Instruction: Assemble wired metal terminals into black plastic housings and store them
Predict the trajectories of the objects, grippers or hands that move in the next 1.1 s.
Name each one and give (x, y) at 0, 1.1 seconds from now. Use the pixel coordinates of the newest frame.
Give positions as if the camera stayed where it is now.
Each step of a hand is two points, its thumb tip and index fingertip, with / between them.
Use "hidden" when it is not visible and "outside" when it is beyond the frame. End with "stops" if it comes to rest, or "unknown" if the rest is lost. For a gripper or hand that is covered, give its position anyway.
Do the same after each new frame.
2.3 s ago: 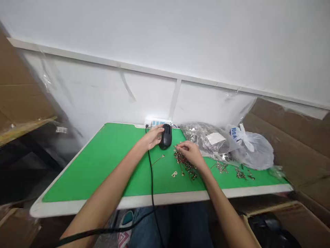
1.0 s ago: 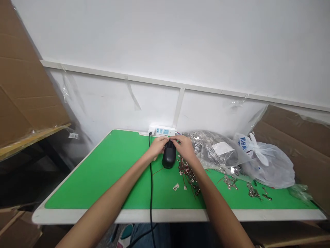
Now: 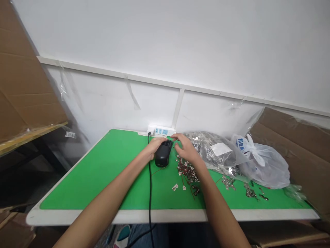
black plastic housing: (163, 154) (170, 145)
right hand: (176, 144)/(170, 138) (179, 137)/(176, 132)

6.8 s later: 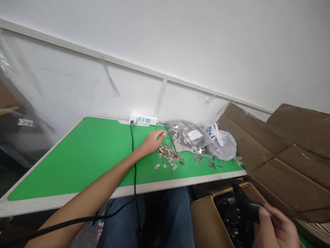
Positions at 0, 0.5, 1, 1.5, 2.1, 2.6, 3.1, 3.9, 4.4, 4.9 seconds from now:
black plastic housing: hidden (161, 127) (154, 124) (152, 128) (151, 128) (153, 130) (157, 132) stops
red-wired metal terminal: hidden hidden hidden (161, 139) (162, 136) (162, 131) (160, 132) stops
left hand: (167, 133)/(169, 134) (161, 127)/(161, 129) (152, 123)/(153, 125) (151, 131)/(151, 127) (156, 123)/(152, 128) (151, 124)/(159, 129) (155, 127)/(160, 133) (155, 127)/(160, 135) (158, 128)/(158, 134) (156, 127)/(161, 134)

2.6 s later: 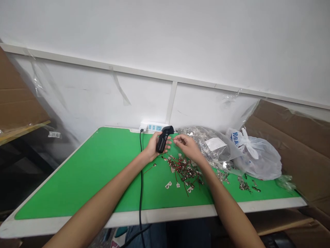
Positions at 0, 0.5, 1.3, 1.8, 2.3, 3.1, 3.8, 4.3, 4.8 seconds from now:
black plastic housing: (164, 138) (168, 141) (168, 141) (170, 139) (169, 141) (169, 144) (169, 146) (166, 140) (174, 146)
red-wired metal terminal: (174, 140) (171, 141) (170, 142) (170, 142) (170, 143) (169, 142) (168, 146) hidden hidden
left hand: (161, 132)/(170, 137) (166, 134)/(171, 142) (165, 134)/(172, 145) (169, 136)/(169, 143) (166, 135)/(172, 143) unknown
right hand: (174, 141)/(173, 142) (173, 143)/(171, 145) (172, 143)/(168, 143) (173, 144)/(170, 147) (171, 144)/(169, 144) (171, 142)/(170, 145) (170, 145)/(170, 149) (170, 150)/(171, 142) (173, 158)/(173, 146)

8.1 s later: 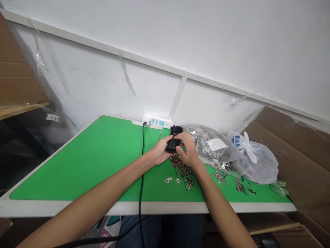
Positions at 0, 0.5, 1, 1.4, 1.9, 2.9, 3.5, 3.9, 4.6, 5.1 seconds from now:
black plastic housing: (174, 140) (175, 142) (174, 143) (172, 132) (176, 133) (174, 145) (169, 134) (168, 141) (176, 141) (174, 143)
red-wired metal terminal: (174, 133) (175, 134) (175, 136) (180, 132) (185, 128) (180, 133) (173, 136) (174, 140) (186, 137) (188, 139)
left hand: (174, 136)/(177, 138) (175, 138)/(177, 140) (176, 139)/(177, 141) (169, 127)/(174, 128) (184, 144)/(177, 126) (180, 154)/(171, 141) (164, 123)/(174, 128) (157, 139)/(172, 136) (182, 155)/(179, 132) (182, 156)/(181, 133)
right hand: (177, 148)/(173, 141) (177, 149)/(174, 142) (177, 149)/(173, 144) (171, 143)/(175, 139) (183, 141)/(182, 136) (179, 147)/(179, 142) (173, 138)/(173, 139) (170, 146)/(169, 151) (185, 138)/(184, 146) (184, 141)/(186, 149)

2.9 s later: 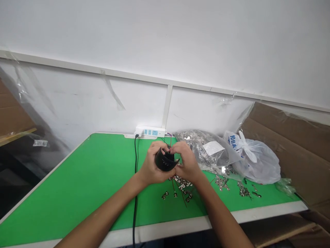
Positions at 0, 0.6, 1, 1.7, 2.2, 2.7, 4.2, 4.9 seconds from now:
black plastic housing: (166, 159) (161, 147) (156, 157) (167, 155) (166, 156) (167, 156) (167, 158) (159, 144)
red-wired metal terminal: (171, 145) (165, 148) (165, 154) (178, 149) (179, 150) (178, 150) (173, 153) hidden
left hand: (174, 167)/(162, 154) (154, 136)/(166, 139) (141, 160)/(162, 150) (176, 168)/(169, 144) (176, 170)/(172, 144) (176, 169)/(174, 146) (170, 162)/(172, 147) (156, 135)/(163, 137)
right hand: (172, 160)/(170, 155) (165, 151)/(165, 152) (160, 161)/(161, 166) (176, 149)/(176, 159) (176, 154)/(179, 162) (175, 153)/(177, 158) (172, 153)/(174, 162) (179, 142)/(177, 145)

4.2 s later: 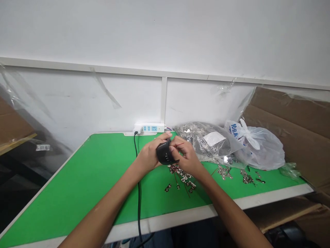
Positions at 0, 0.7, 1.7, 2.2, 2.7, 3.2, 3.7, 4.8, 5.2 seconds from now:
black plastic housing: (166, 152) (157, 139) (163, 148) (165, 139) (151, 136) (154, 143) (161, 141) (159, 135) (158, 135)
wired metal terminal: hidden hidden hidden hidden hidden (173, 154) (171, 144) (165, 147) (164, 148)
left hand: (169, 156)/(171, 141) (153, 130)/(161, 131) (161, 135)/(167, 142) (162, 133)/(166, 133) (152, 125)/(150, 128) (156, 128)/(153, 132) (162, 135)/(154, 129) (161, 133)/(149, 126) (162, 133)/(150, 126)
right hand: (170, 147)/(172, 155) (177, 135)/(176, 139) (162, 146)/(165, 135) (167, 143)/(167, 136) (173, 163)/(175, 161) (175, 156)/(174, 158) (172, 141)/(172, 141) (165, 148)/(164, 147) (167, 149)/(164, 151)

